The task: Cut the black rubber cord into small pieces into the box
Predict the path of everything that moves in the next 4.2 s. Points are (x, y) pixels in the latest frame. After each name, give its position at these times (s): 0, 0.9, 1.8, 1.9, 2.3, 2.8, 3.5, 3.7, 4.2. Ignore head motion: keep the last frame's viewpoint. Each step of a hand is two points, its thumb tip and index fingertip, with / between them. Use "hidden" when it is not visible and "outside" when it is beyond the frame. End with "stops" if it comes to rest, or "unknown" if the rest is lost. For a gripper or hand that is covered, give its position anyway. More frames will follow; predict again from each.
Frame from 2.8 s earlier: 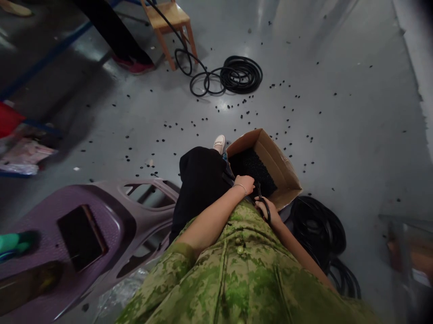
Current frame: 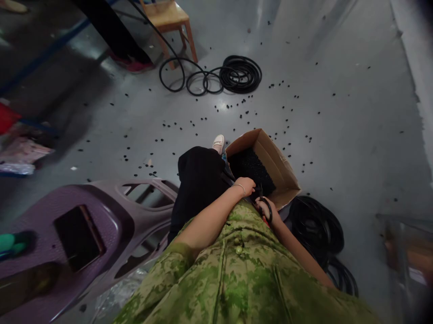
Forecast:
left hand: (253, 191)/(253, 191) (246, 187)/(247, 187) stops

